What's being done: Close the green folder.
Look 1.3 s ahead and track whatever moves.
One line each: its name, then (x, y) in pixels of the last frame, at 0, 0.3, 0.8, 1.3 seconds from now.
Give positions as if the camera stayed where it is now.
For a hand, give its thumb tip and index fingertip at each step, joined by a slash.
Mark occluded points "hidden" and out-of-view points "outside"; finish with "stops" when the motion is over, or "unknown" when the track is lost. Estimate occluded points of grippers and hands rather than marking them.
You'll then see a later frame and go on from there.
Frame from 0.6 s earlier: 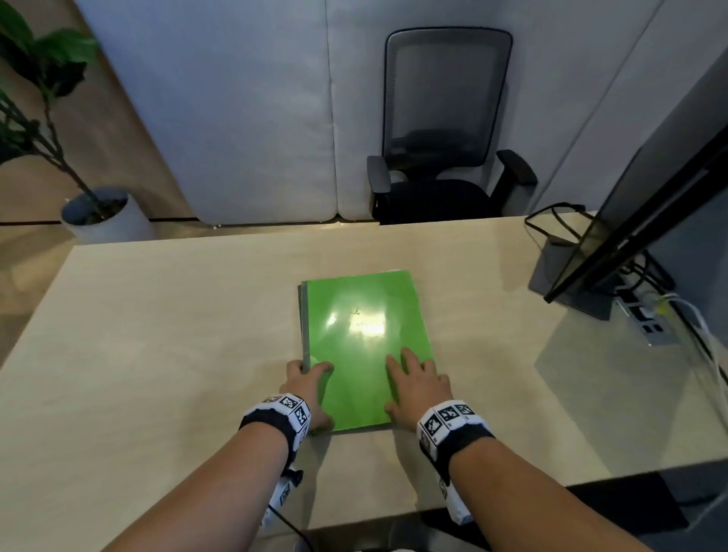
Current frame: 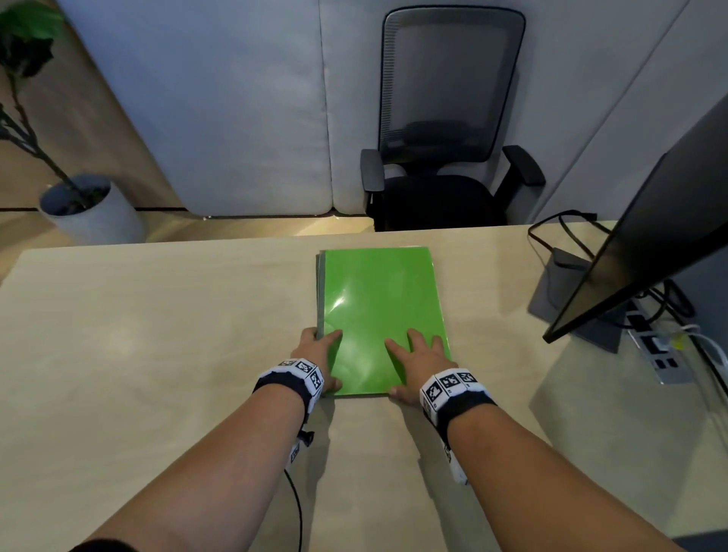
green folder stacked on a grey folder: (382, 318) (388, 298) stops
left hand: (339, 383)/(338, 330) (348, 358)/(345, 309) (358, 367)/(344, 317) (361, 364)/(343, 319)
right hand: (391, 394)/(386, 340) (396, 368)/(393, 319) (428, 341)/(437, 309) (428, 340)/(435, 309)

